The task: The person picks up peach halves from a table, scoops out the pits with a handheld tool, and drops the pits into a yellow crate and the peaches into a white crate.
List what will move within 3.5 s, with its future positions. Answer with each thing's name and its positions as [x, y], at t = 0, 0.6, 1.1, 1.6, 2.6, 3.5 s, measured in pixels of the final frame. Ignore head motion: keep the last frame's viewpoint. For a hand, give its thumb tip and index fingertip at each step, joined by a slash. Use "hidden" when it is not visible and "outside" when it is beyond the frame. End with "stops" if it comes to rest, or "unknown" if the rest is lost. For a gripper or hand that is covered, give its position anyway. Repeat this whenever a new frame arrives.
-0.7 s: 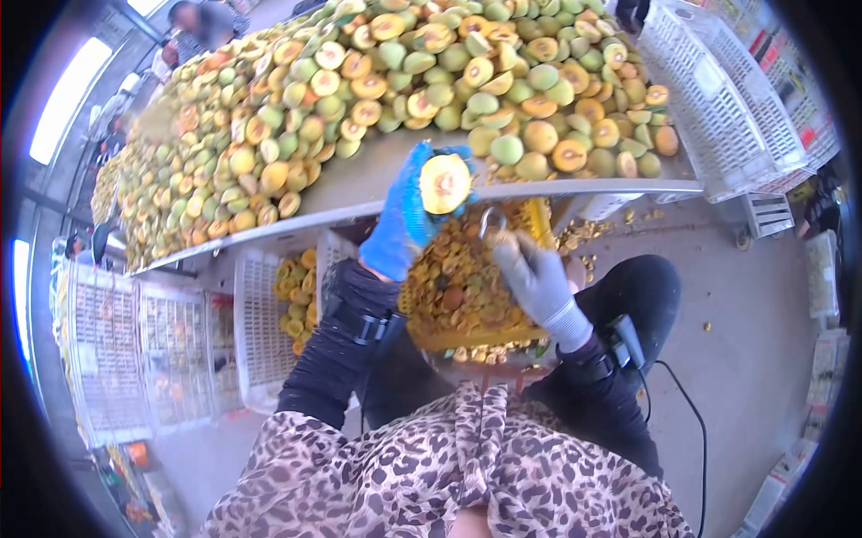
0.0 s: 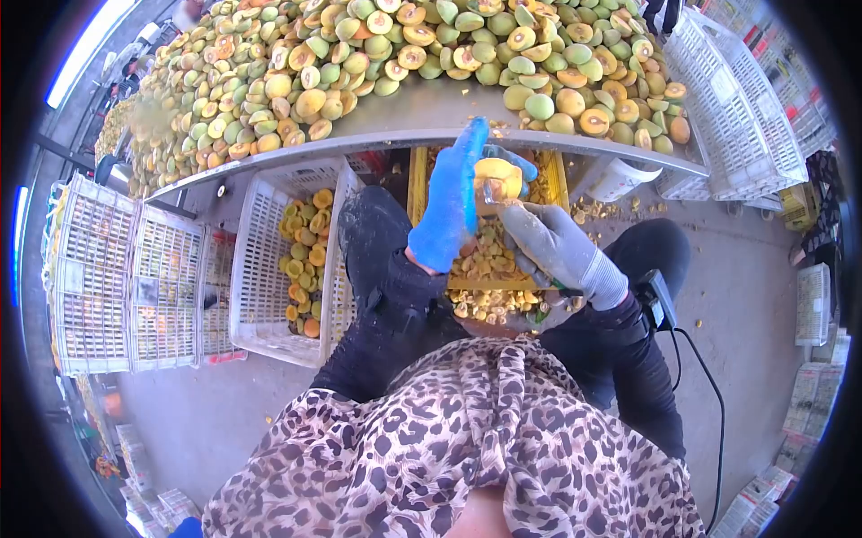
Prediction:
yellow peach half: [496, 180] [479, 179] [480, 216] hidden hidden hidden
pitting tool with metal loop and wooden handle: [505, 213] [524, 226] [524, 188] [508, 191] [470, 200] [469, 209]
yellow peach half: hidden hidden hidden [315, 129] [400, 112] [457, 186]
left hand: [478, 132]/[516, 150] [463, 157]/[481, 151] [468, 186]/[484, 184] [293, 132]/[277, 134] [396, 104]/[408, 99] [404, 137]/[477, 168]
right hand: [506, 211]/[505, 237] [527, 212]/[510, 249] [528, 199]/[545, 197] [508, 250]/[530, 250] [464, 209]/[480, 214] [463, 215]/[465, 238]

